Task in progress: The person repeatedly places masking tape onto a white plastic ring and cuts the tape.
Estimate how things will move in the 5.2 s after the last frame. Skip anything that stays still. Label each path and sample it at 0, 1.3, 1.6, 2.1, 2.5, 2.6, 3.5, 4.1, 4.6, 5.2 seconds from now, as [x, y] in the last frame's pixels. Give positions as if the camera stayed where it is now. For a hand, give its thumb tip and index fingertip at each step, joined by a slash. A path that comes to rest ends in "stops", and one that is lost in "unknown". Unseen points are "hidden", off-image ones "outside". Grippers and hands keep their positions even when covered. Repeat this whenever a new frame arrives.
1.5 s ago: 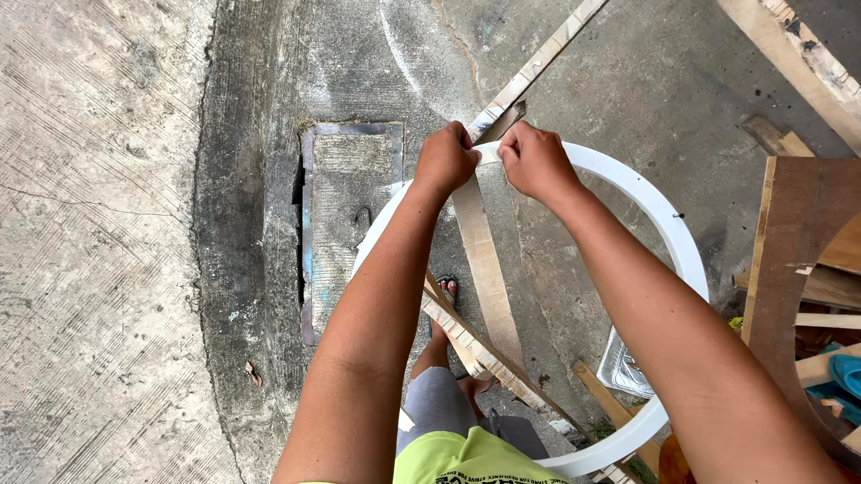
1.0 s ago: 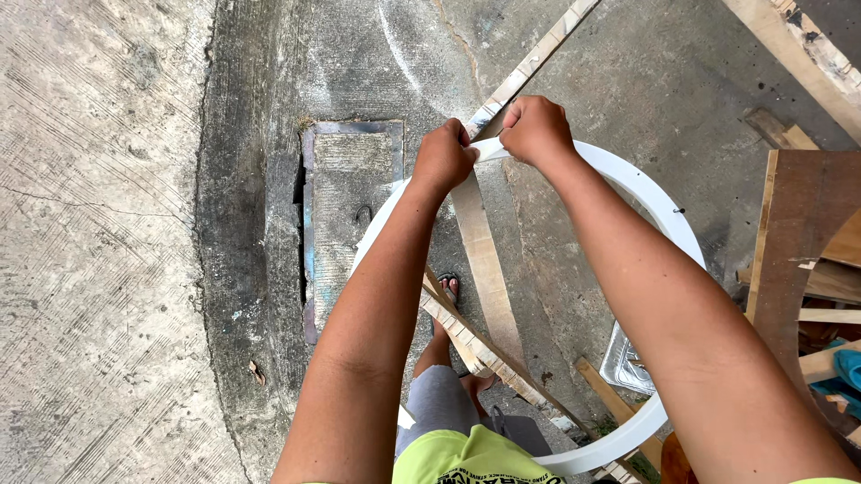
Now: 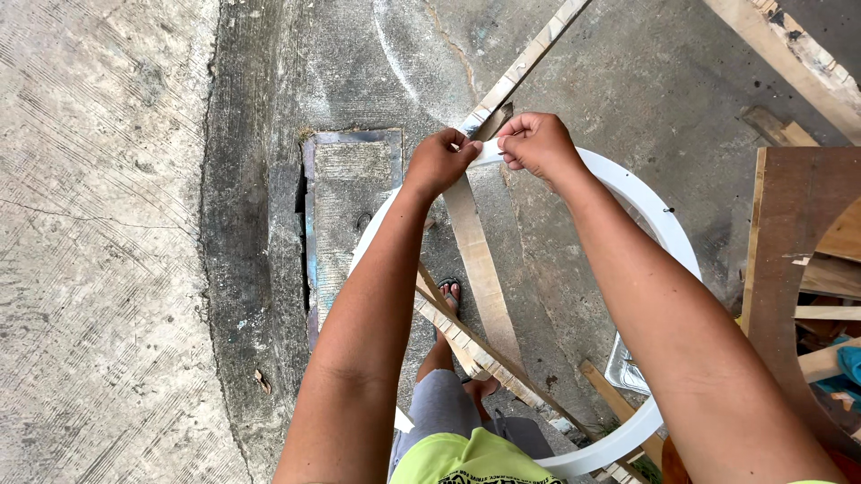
right hand: [502, 145]/[500, 136] [505, 148]/[501, 143] [505, 149]/[501, 145] [505, 150]/[500, 146] [506, 149]/[502, 145] [506, 150]/[502, 146] [507, 151]/[502, 147] [511, 149]/[522, 149] stops

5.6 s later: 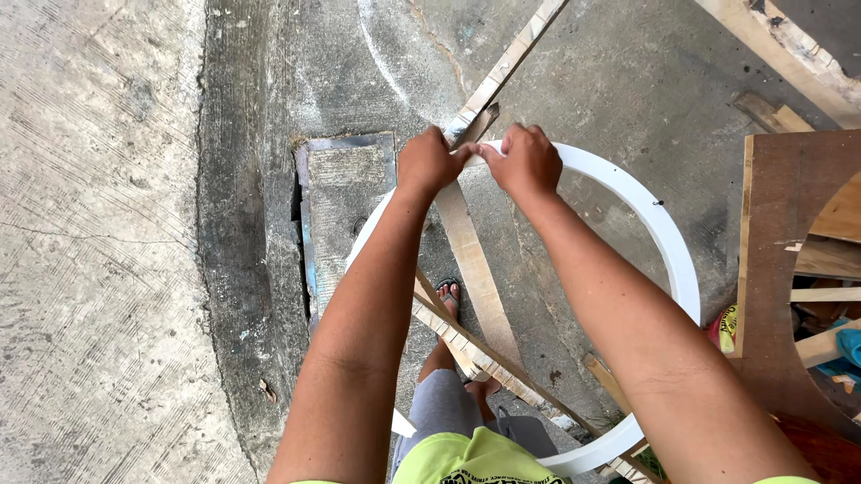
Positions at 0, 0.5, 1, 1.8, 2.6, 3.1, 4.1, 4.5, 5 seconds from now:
left hand: [471, 148]/[448, 154] [463, 141]/[443, 147] [639, 383]/[639, 381] outside outside outside outside stops
right hand: [483, 149]/[504, 154] [552, 201]/[557, 210] [715, 432]/[714, 435] outside outside outside outside outside outside

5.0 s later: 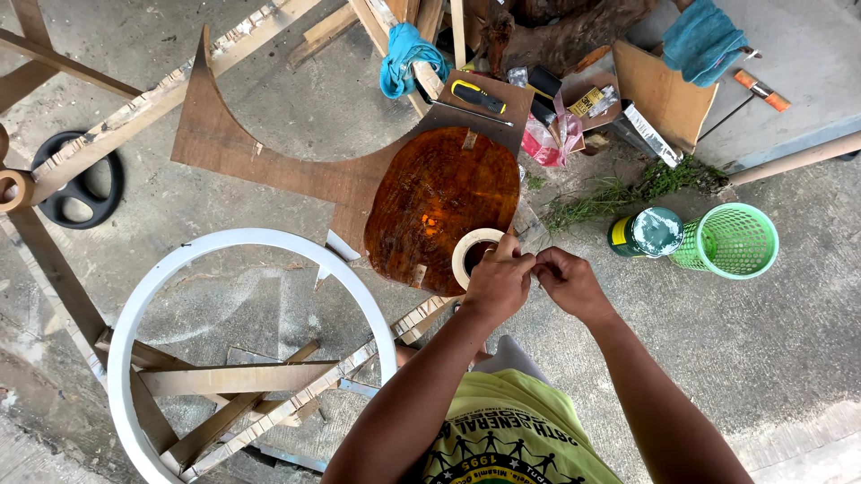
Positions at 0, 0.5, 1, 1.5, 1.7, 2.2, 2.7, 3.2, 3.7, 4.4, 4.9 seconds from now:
roll of masking tape: [483, 259] [476, 260] [455, 249] [455, 249] [455, 249] [455, 249] hidden hidden hidden hidden hidden
strip of masking tape: [535, 262] [542, 263] [531, 256] [481, 241] [400, 272] [208, 374] [97, 384] [105, 354] [117, 351] stops
left hand: [527, 272]/[525, 273] [518, 267]/[517, 266] [502, 260]/[507, 246] [463, 267]/[456, 236] [411, 286]/[388, 263] [207, 387]/[200, 386] [100, 397]/[102, 395] [103, 365]/[106, 366] [116, 363]/[120, 367] [117, 363]/[121, 363] [121, 360]/[111, 370]
right hand: [540, 270]/[533, 267] [546, 267]/[545, 259] [535, 262]/[537, 217] [485, 239]/[476, 233] [407, 265]/[400, 262] [220, 366]/[207, 360] [101, 378]/[94, 371] [108, 341]/[102, 344] [115, 343]/[114, 339] [118, 342]/[117, 338] [122, 341]/[118, 338]

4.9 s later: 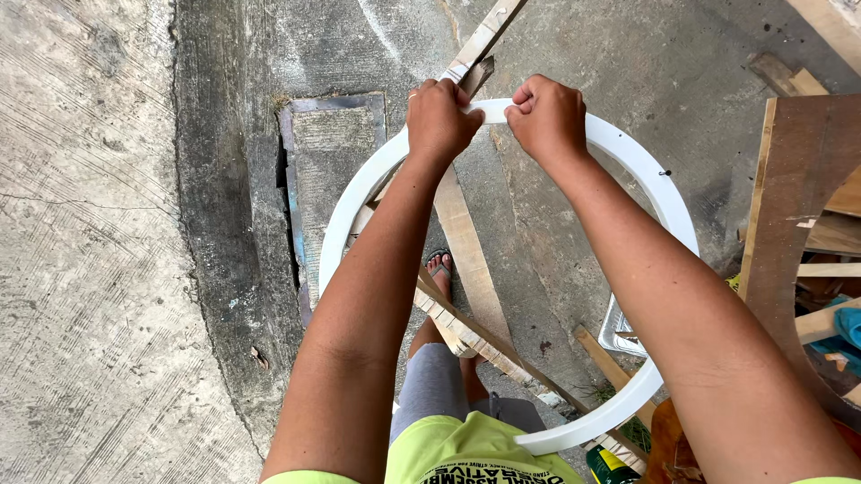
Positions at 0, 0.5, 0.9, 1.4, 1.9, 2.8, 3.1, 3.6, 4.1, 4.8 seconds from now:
strip of masking tape: [495, 110] [495, 111] [495, 112] [504, 112] [498, 113] [494, 113] [488, 114] [475, 113] [506, 108] hidden
left hand: [479, 114]/[464, 106] [478, 115]/[467, 105] [479, 115]/[468, 105] [494, 110]/[465, 105] [476, 105]/[468, 106] [489, 106]/[472, 104] [470, 112]/[472, 104] [454, 105]/[466, 103] [473, 94]/[461, 99] [659, 430]/[671, 436]
right hand: [508, 109]/[515, 106] [509, 107]/[516, 106] [512, 110]/[518, 104] [517, 107]/[535, 94] [513, 119]/[523, 103] [506, 99]/[516, 102] [512, 111]/[516, 100] [495, 109]/[506, 98] [559, 105]/[556, 88] [722, 440]/[719, 431]

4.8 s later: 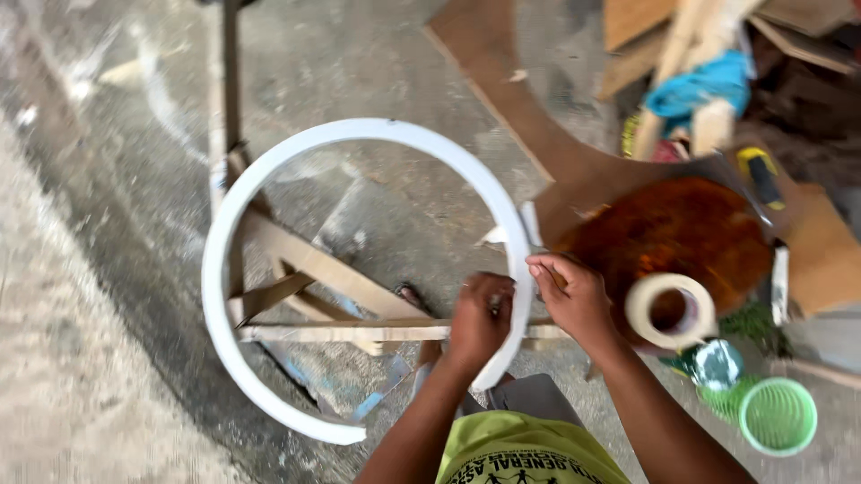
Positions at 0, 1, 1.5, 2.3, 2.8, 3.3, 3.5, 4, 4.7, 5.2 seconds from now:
roll of masking tape: [670, 311] [712, 319] [719, 326] [726, 334] [715, 329] [712, 327] [708, 324] [695, 323] [672, 314] [672, 314]
strip of masking tape: hidden hidden [776, 371] [792, 371] [791, 367] [793, 373] [788, 375] [778, 377] [782, 370] [801, 371]
left hand: [505, 295]/[509, 293] [695, 353]/[718, 331] [760, 369]/[765, 339] [760, 385]/[775, 368] [767, 384]/[777, 365] [779, 380]/[786, 364] [777, 379]/[784, 368] [770, 379]/[771, 374] [742, 374]/[749, 371] [720, 354]/[754, 338]
right hand: [535, 266]/[528, 262] [733, 353]/[745, 347] [786, 388]/[795, 382] [802, 385]/[849, 364] [794, 375]/[799, 371] [800, 382]/[816, 367] [795, 378]/[800, 374] [772, 377]/[781, 376] [782, 377]/[786, 365] [806, 383]/[839, 348]

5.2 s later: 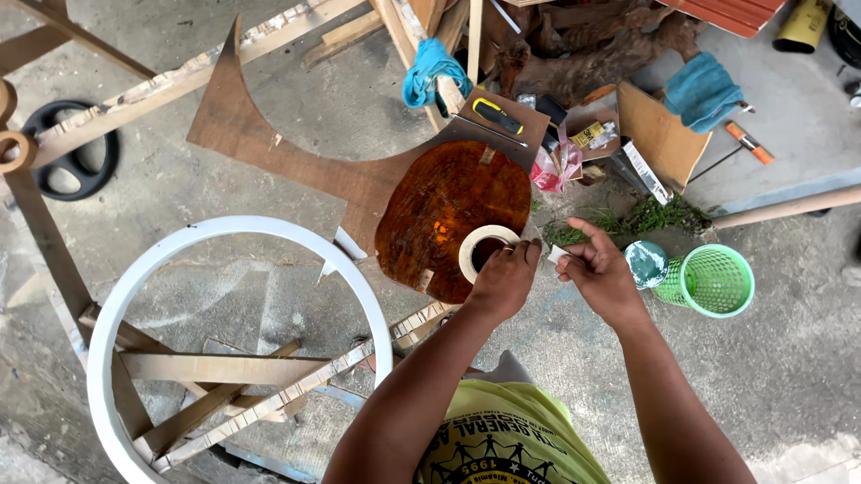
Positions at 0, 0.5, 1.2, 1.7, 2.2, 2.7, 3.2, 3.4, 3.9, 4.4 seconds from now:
strip of masking tape: [557, 254] [453, 253] [149, 340] [92, 311] [110, 305] stops
left hand: [525, 270]/[538, 244] [450, 253]/[440, 243] [140, 352]/[143, 354] [83, 319]/[85, 322] [100, 316]/[102, 322] [102, 315]/[104, 321] stops
right hand: [563, 261]/[571, 222] [466, 258]/[452, 216] [157, 329]/[150, 326] [97, 298]/[91, 299] [119, 292]/[115, 286] [117, 291]/[114, 285] [120, 290]/[115, 284] [120, 290]/[117, 283] [120, 292]/[116, 283] [117, 295]/[110, 289]

